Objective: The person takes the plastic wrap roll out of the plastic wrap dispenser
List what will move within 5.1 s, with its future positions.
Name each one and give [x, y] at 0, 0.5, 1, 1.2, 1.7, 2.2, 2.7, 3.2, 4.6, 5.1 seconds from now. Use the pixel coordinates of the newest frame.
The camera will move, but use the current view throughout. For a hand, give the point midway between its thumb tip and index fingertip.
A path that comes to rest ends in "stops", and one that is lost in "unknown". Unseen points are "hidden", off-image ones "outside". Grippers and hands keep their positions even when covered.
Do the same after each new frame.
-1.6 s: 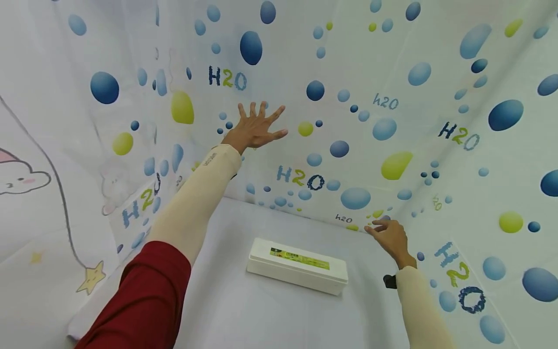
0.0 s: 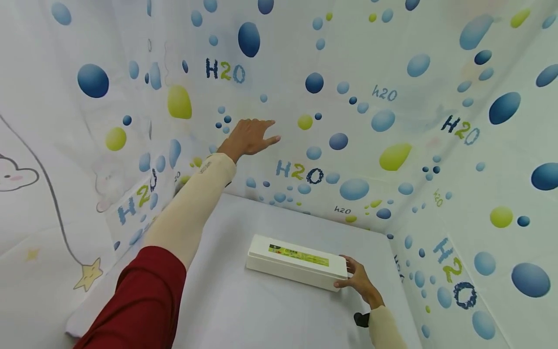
white dispenser lid with yellow-green label: [298, 257] [298, 257] [298, 257] [298, 257] [298, 257] [299, 254] [300, 254] [299, 251] [267, 215] [249, 215]
left hand: [270, 131] [277, 172] [289, 200] [293, 212] [295, 239] [291, 253] [289, 255] [289, 252] [258, 218] [240, 219]

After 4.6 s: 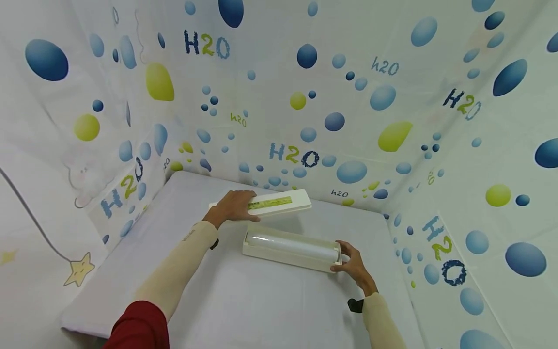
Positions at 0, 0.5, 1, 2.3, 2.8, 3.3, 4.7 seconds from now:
white dispenser lid with yellow-green label: [261, 205] [241, 205] [215, 210] [191, 234] stops
left hand: [251, 208] [232, 209] [208, 214] [185, 237] [206, 218] [252, 217] [257, 239]

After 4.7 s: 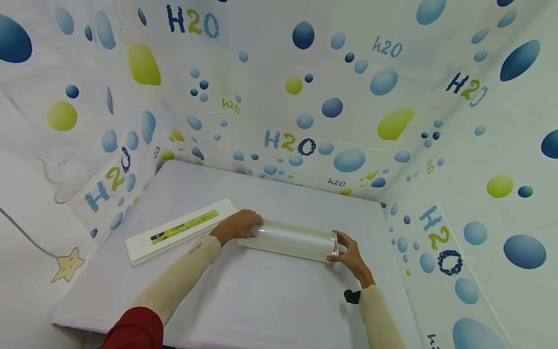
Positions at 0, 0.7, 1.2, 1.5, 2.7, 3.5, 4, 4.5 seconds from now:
plastic wrap roll: [289, 237] [289, 236] [289, 236] [290, 234] [291, 206] [286, 213] stops
left hand: [252, 232] [252, 232] [251, 234] [253, 229] [258, 198] [256, 206] stops

